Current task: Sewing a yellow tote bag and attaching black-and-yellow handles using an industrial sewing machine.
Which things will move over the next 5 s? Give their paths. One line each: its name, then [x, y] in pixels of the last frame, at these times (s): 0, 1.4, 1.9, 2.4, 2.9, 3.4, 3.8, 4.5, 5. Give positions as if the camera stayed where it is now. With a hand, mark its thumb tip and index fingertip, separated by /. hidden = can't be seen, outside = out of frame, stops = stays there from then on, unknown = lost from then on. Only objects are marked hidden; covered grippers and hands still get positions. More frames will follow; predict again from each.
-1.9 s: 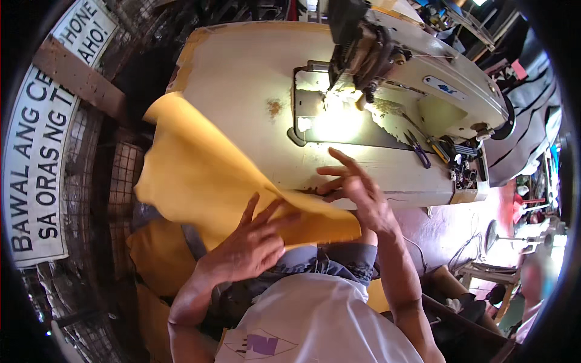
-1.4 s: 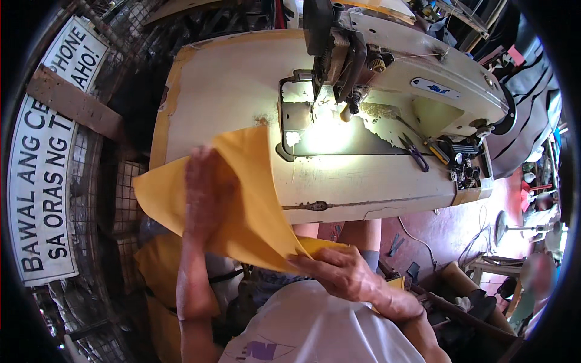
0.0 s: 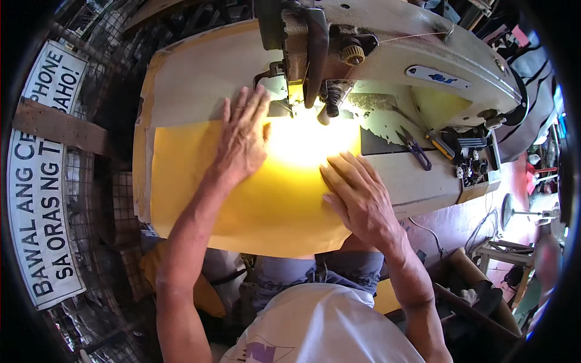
yellow fabric bag panel: [259, 186] [248, 164] [248, 164] [249, 164] [245, 165] [264, 164] [272, 161] [269, 163] [267, 163]
yellow strap with black stripe: hidden hidden hidden hidden hidden outside [243, 347] [244, 348] [239, 346]
left hand: [270, 123]/[264, 92] [167, 166]/[156, 140] [166, 167]/[156, 143] [167, 168]/[156, 145] [157, 162]/[148, 141] [189, 324]/[189, 321] [254, 358]/[243, 353] [253, 357]/[244, 355] [246, 349]/[238, 347]
right hand: [328, 193]/[329, 167] [325, 158]/[326, 139] [324, 159]/[324, 138] [325, 160]/[325, 139] [328, 161]/[331, 140] [354, 127]/[351, 111] [358, 123]/[355, 109] [357, 124]/[354, 109] [355, 124]/[351, 111]

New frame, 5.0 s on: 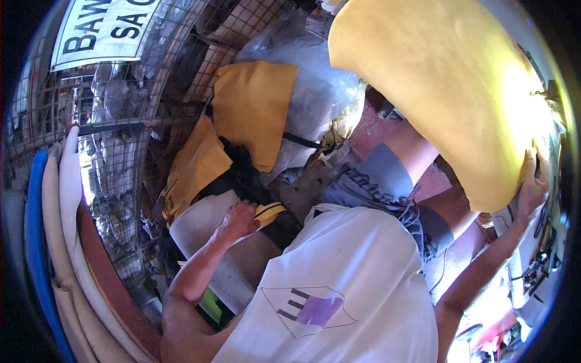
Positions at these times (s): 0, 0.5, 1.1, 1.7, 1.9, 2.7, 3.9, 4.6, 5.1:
yellow fabric bag panel: [445, 91] [462, 66] stops
yellow strap with black stripe: [263, 215] [418, 227] [543, 157] hidden hidden hidden hidden hidden hidden
left hand: [260, 221]/[253, 212] [393, 240]/[406, 208] [510, 131]/[512, 139] [526, 151]/[526, 154] [514, 149]/[518, 136] [511, 129]/[517, 117] [523, 144]/[522, 141] [523, 134]/[522, 133] [512, 105]/[519, 103]
right hand: [535, 152]/[538, 141] [440, 233]/[444, 213] [528, 211]/[545, 203] [507, 186]/[526, 171] [511, 164]/[524, 155] [511, 154]/[532, 140] [533, 161]/[534, 151] [538, 153]/[539, 145] [512, 144]/[516, 120]

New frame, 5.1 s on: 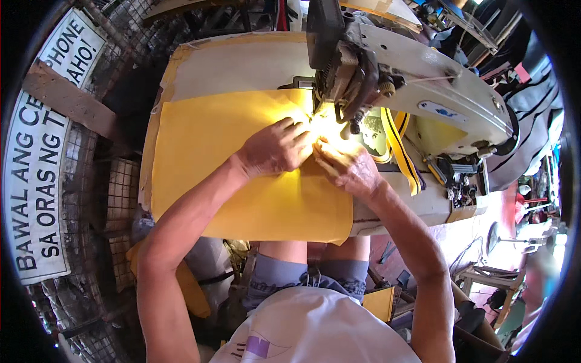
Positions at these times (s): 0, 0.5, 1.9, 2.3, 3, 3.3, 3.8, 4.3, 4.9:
yellow fabric bag panel: [250, 168] [253, 159] [256, 166] [257, 165] [255, 164] [255, 165] [256, 163] stops
yellow strap with black stripe: [392, 136] [393, 148] [395, 144] [396, 141] [395, 141] [388, 145] [396, 144] [399, 143] [397, 137]
left hand: [300, 152]/[306, 142] [291, 169]/[295, 153] [301, 157]/[303, 150] [299, 155]/[301, 147] [295, 157]/[302, 148] [295, 158]/[305, 143] [295, 159]/[305, 145] [295, 154]/[307, 140] [298, 152]/[309, 137]
right hand: [328, 171]/[315, 154] [337, 176]/[316, 157] [328, 157]/[331, 148] [326, 153]/[328, 146] [333, 171]/[322, 152] [327, 184]/[310, 163] [332, 158]/[327, 150] [336, 160]/[338, 156] [334, 156]/[342, 156]

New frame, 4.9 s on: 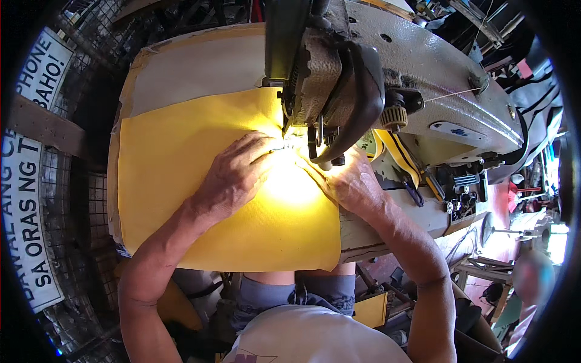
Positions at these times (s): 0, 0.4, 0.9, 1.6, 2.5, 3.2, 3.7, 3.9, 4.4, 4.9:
yellow fabric bag panel: [229, 181] [228, 181] [226, 181] [226, 179] [268, 200] [310, 196] stops
yellow strap with black stripe: [392, 150] [392, 149] [389, 146] [394, 150] [383, 134] [277, 122] [275, 123] [276, 122] [276, 121] [276, 113]
left hand: [271, 174]/[283, 154] [274, 169]/[285, 150] [271, 155]/[280, 141] [267, 147]/[280, 132] [275, 170]/[275, 137] [256, 156]/[271, 146] [256, 161]/[271, 136] [261, 167]/[274, 144] [273, 182]/[280, 156] [272, 174]/[281, 144]
right hand: [316, 173]/[325, 173] [317, 172]/[327, 172] [484, 179]/[491, 152] [514, 107]/[512, 98] [405, 220]/[429, 199] [347, 184]/[340, 156] [310, 173]/[300, 157] [308, 173]/[298, 156] [308, 178]/[297, 158] [503, 157]/[504, 130]

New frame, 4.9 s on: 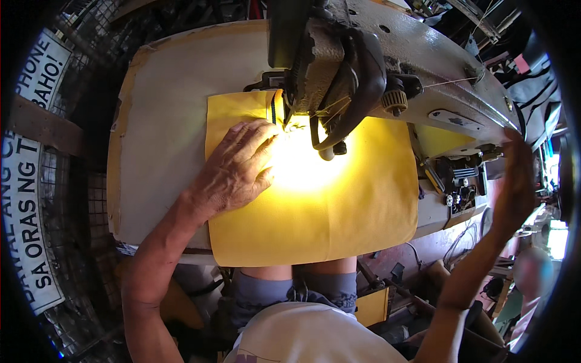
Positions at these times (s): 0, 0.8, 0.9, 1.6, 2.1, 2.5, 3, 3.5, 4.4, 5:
yellow fabric bag panel: [310, 186] [308, 182] [308, 180] [318, 188] [310, 183] [315, 203] [330, 155] [322, 154] [319, 145] [319, 144]
yellow strap with black stripe: [275, 107] [275, 98] [275, 97] [272, 120] [275, 125] [276, 124] [163, 103] [156, 116] stops
left hand: [272, 168]/[280, 137] [273, 163]/[278, 128] [274, 162]/[277, 126] [265, 116]/[278, 101] [274, 114]/[281, 100] [274, 115]/[285, 97] [284, 187]/[265, 147] [276, 179]/[279, 148] [273, 172]/[279, 137] [269, 163]/[264, 114]
right hand: [502, 148]/[501, 122] [513, 103]/[509, 88] [516, 121]/[515, 106] [383, 254]/[413, 240] [389, 244]/[418, 236] [393, 259]/[414, 246] [354, 121]/[351, 101] [315, 171]/[301, 155] [358, 178]/[348, 161] [509, 95]/[508, 92]

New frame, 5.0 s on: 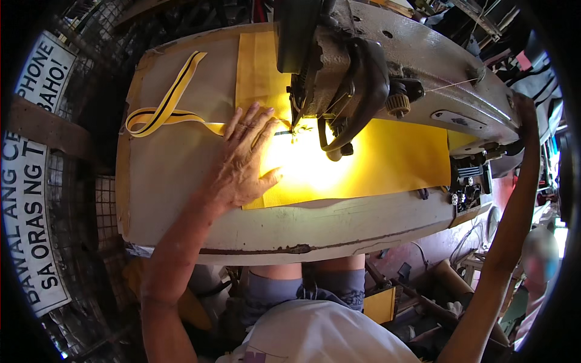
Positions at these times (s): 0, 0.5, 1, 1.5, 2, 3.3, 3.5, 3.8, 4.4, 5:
yellow fabric bag panel: [327, 145] [314, 137] [251, 135] [246, 134] [245, 129] [236, 115] [239, 113] [238, 109] [223, 123] [245, 189]
yellow strap with black stripe: [163, 116] [165, 123] [289, 209] [281, 227] [283, 220] [279, 210] [280, 211] [276, 214] [301, 218] [340, 160]
left hand: [278, 164]/[272, 116] [271, 179]/[249, 134] [284, 209]/[278, 181] [283, 183]/[284, 154] [284, 188]/[288, 151] [278, 173]/[285, 124] [279, 171]/[285, 125] [277, 171]/[286, 124] [292, 182]/[280, 137] [293, 191]/[286, 151]
right hand: [512, 92]/[511, 90] [332, 216]/[345, 187] [327, 203]/[320, 182] [307, 174]/[312, 167] [331, 149]/[330, 133] [521, 110]/[518, 104] [526, 130]/[520, 127] [526, 124]/[518, 126] [519, 147]/[511, 138] [459, 181]/[474, 169]

